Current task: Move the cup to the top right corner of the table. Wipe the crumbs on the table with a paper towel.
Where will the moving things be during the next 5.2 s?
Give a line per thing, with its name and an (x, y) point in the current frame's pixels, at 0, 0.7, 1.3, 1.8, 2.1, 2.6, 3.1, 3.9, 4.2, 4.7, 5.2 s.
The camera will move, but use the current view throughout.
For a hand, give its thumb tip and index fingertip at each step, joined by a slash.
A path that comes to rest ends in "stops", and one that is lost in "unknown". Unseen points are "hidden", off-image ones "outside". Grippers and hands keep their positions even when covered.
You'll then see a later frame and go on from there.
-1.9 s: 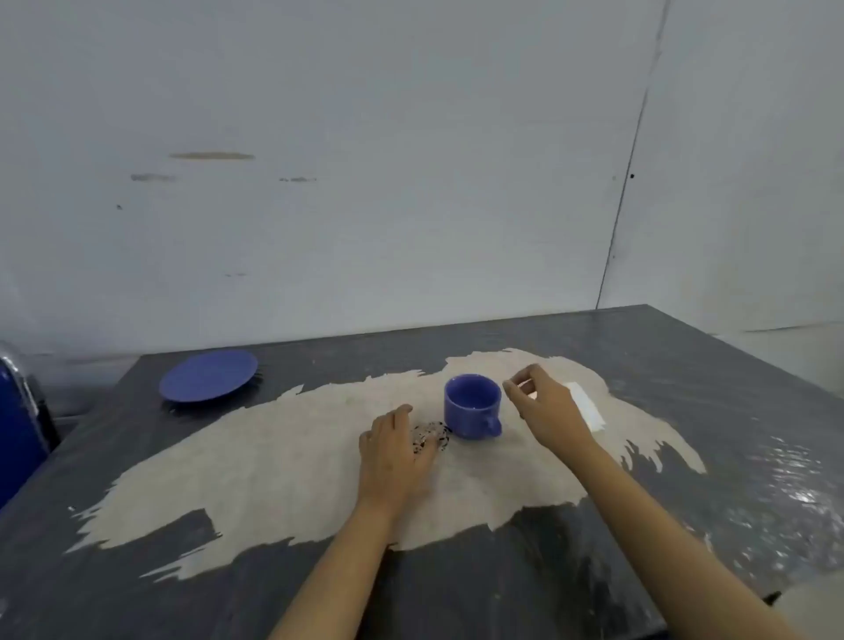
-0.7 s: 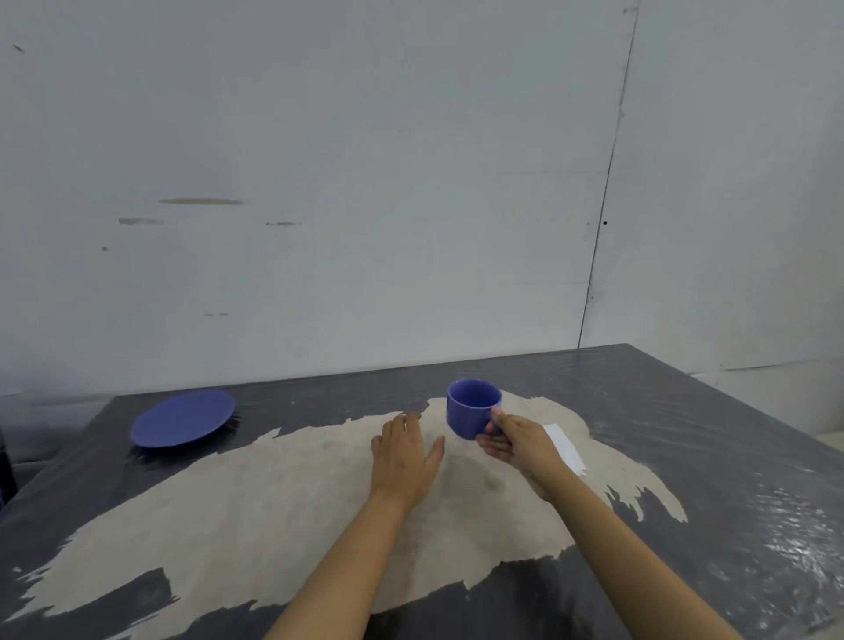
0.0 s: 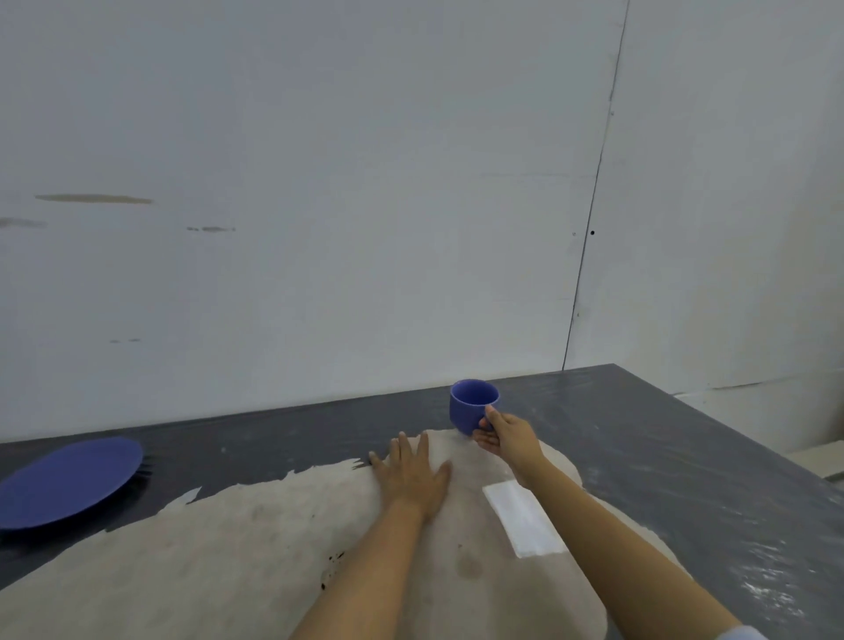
white paper towel: (525, 517) (525, 517) (525, 517) (535, 522) (530, 521) (426, 579) (396, 619) (323, 630) (340, 597) (294, 610) outside
dark crumbs: (332, 570) (332, 570) (332, 570) (332, 570) (332, 570) (332, 570) (332, 570) (332, 570) (332, 570) (335, 588) hidden
left hand: (447, 458)/(421, 430) (448, 458)/(421, 431) (445, 459)/(423, 437) (503, 491)/(488, 482) (489, 480)/(479, 480) (335, 499)/(343, 515) (269, 557)/(277, 567) (259, 560)/(274, 562) stops
right hand: (489, 411)/(480, 425) (483, 402)/(478, 417) (509, 461)/(510, 465) (528, 480)/(544, 474) (518, 460)/(534, 462) (423, 497)/(428, 486) (374, 601)/(394, 544) (355, 578)/(342, 565) (376, 550)/(374, 518) (336, 561)/(329, 540) (342, 602)/(328, 582)

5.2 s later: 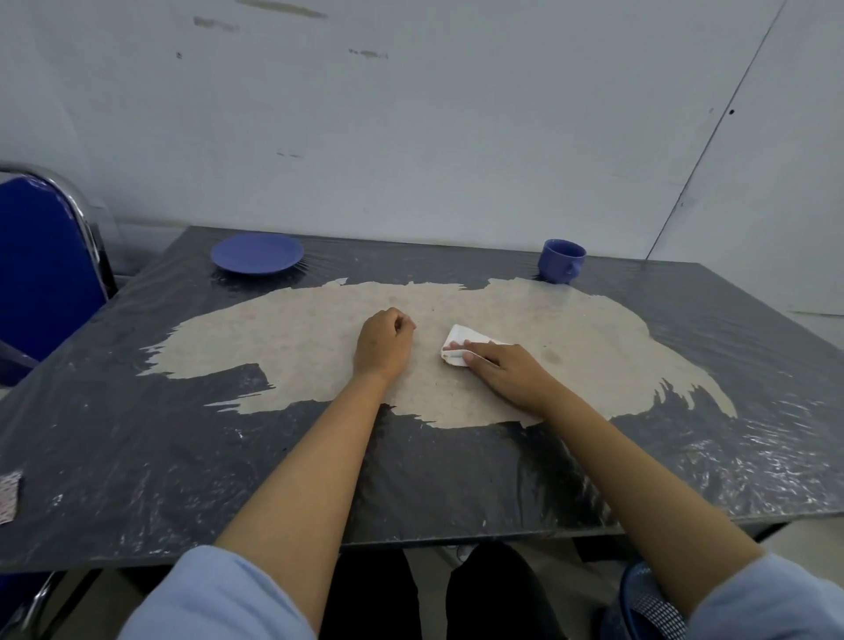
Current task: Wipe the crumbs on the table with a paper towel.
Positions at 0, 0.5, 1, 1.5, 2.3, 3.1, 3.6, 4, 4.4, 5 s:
white paper towel: (467, 346) (480, 355) (471, 357) (477, 340) (489, 367) (489, 342) (499, 364) (503, 368) (490, 368) (480, 368)
right hand: (466, 350)/(451, 343) (478, 357)/(468, 344) (473, 362)/(461, 346) (478, 342)/(468, 330) (494, 378)/(483, 369) (489, 350)/(481, 345) (497, 352)/(497, 325) (508, 364)/(490, 343) (503, 368)/(477, 345) (480, 366)/(469, 354)

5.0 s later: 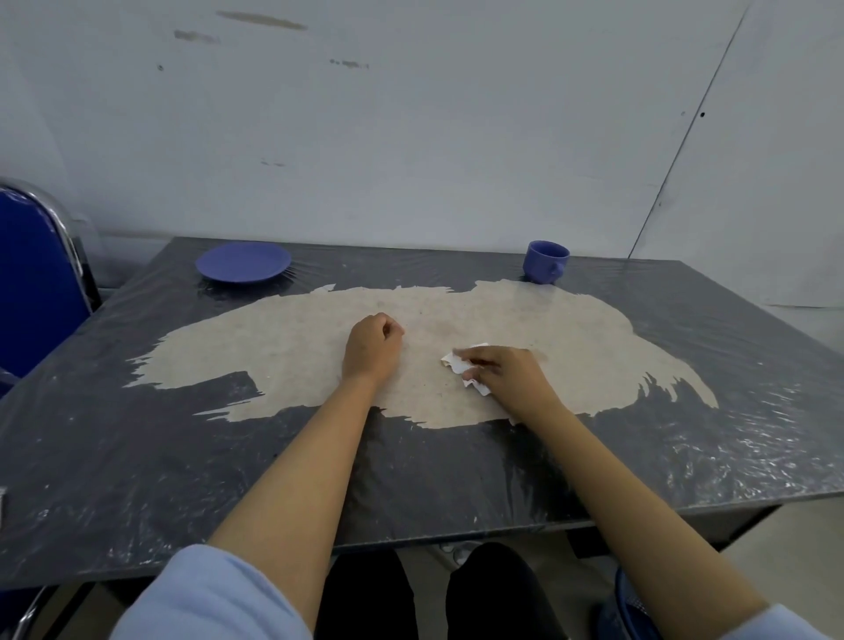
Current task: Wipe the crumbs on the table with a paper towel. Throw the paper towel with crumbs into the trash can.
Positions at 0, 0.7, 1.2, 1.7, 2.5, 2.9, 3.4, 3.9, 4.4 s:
white paper towel: (468, 368) (511, 371) (499, 382) (465, 371) (526, 365) (506, 389) (493, 392) (512, 357) (502, 342)
dark crumbs: (496, 379) (496, 379) (496, 379) (496, 379) (496, 379) (500, 371) (504, 364) (507, 359) (496, 346)
left hand: (392, 324)/(400, 331) (390, 326)/(401, 331) (392, 324)/(400, 330) (392, 325)/(400, 331) (391, 325)/(401, 331) (392, 325)/(400, 331) (391, 326)/(399, 331) (402, 314)/(404, 332) (468, 305)/(489, 347)
right hand: (468, 367)/(457, 355) (510, 363)/(504, 358) (501, 391)/(487, 359) (468, 363)/(457, 356) (535, 359)/(524, 351) (506, 377)/(501, 374) (498, 387)/(491, 386) (518, 361)/(508, 356) (504, 349)/(494, 337)

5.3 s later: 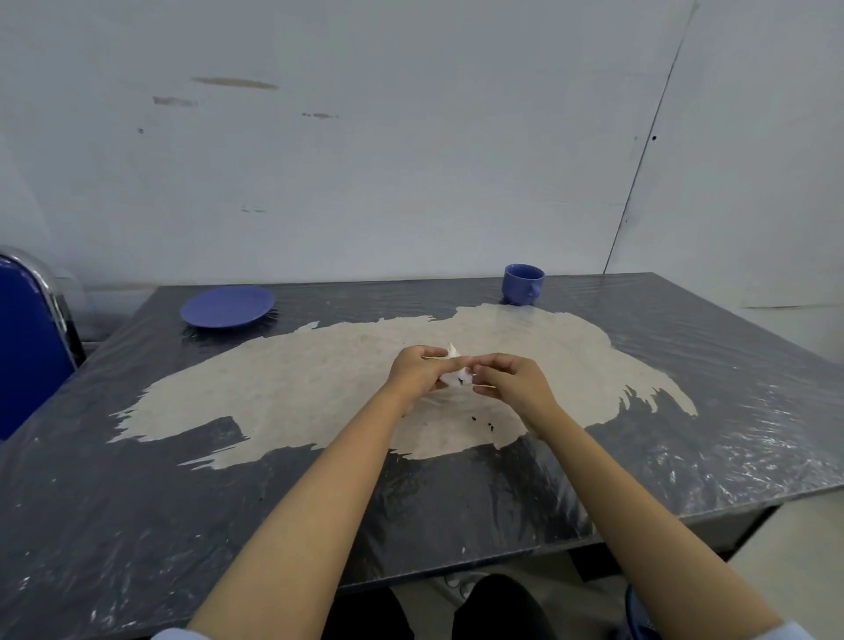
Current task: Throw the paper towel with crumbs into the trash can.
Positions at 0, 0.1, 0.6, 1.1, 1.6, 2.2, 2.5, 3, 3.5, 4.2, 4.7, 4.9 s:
white paper towel: (458, 369) (455, 372) (464, 396) (462, 410) (470, 419) (487, 422) (490, 417) (468, 400) (474, 401) (493, 413) (464, 401) (459, 396)
left hand: (468, 359)/(448, 355) (462, 366)/(448, 353) (461, 389)/(476, 383) (474, 399)/(476, 398) (473, 418)/(483, 412) (497, 430)/(502, 415) (483, 415)/(501, 415) (471, 401)/(479, 397) (473, 408)/(483, 406) (475, 413)/(500, 419) (473, 414)/(474, 403) (469, 405)/(466, 394)
right hand: (478, 369)/(468, 363) (485, 368)/(475, 360) (505, 364)/(497, 359) (513, 368)/(503, 363) (519, 369)/(509, 365) (539, 376)/(528, 372) (539, 385)/(527, 379) (540, 394)/(528, 388) stops

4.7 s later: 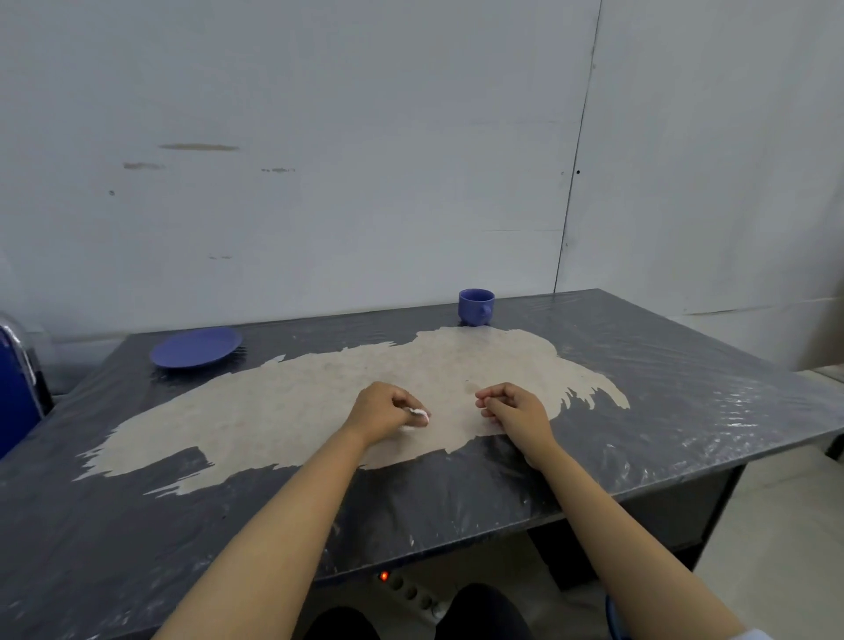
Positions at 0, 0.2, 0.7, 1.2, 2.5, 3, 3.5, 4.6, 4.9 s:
white paper towel: (418, 413) (413, 409) (458, 437) (400, 403) (466, 385) (527, 376) (614, 392) (744, 486) (749, 519)
left hand: (426, 424)/(427, 414) (422, 417)/(420, 407) (468, 438)/(472, 430) (405, 414)/(405, 404) (479, 385)/(476, 381) (543, 370)/(541, 366) (640, 391)/(635, 384) (773, 486)/(753, 475) (774, 511)/(753, 509)
right hand: (491, 403)/(480, 399) (491, 402)/(480, 398) (493, 402)/(482, 397) (473, 364)/(461, 366) (494, 372)/(480, 386) (559, 361)/(546, 379) (649, 380)/(638, 393) (801, 497)/(778, 492) (792, 524)/(772, 522)

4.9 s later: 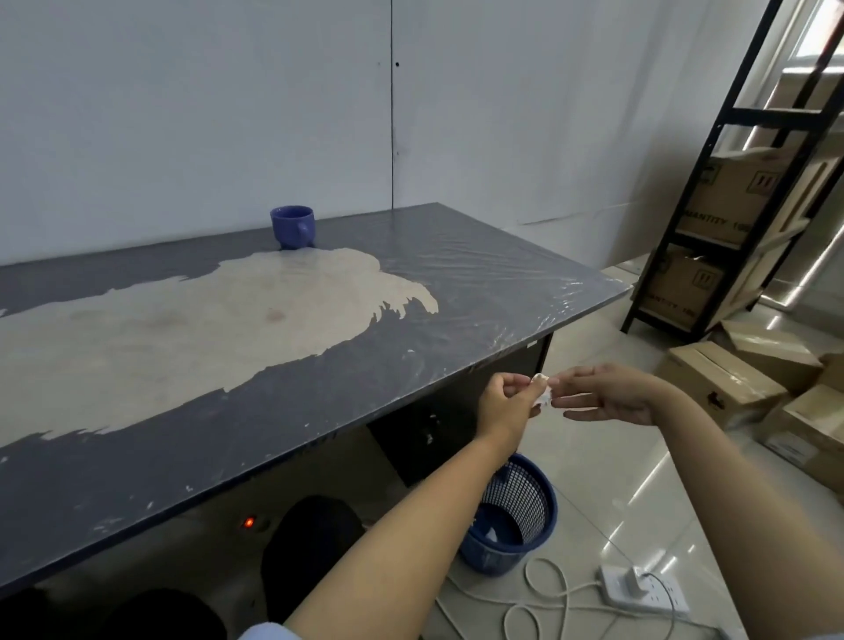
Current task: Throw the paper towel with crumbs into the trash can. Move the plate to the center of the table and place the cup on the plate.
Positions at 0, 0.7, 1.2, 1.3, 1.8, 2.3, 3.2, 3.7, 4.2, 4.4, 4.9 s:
white paper towel: (542, 391) (522, 456) (503, 521) (503, 521) (503, 521) hidden hidden hidden hidden hidden hidden
blue plate: outside outside outside outside outside outside outside outside outside outside (93, 293)
left hand: (541, 380)/(530, 382) (502, 424)/(504, 436) (502, 426)/(507, 432) (507, 419)/(511, 424) (557, 321)/(564, 335) (242, 222)/(259, 240) outside outside outside outside outside
right hand: (554, 387)/(545, 389) (536, 439)/(533, 444) (538, 421)/(537, 427) (534, 403)/(535, 415) (604, 293)/(578, 312) (333, 200)/(318, 227) outside outside outside outside (121, 295)/(130, 302)

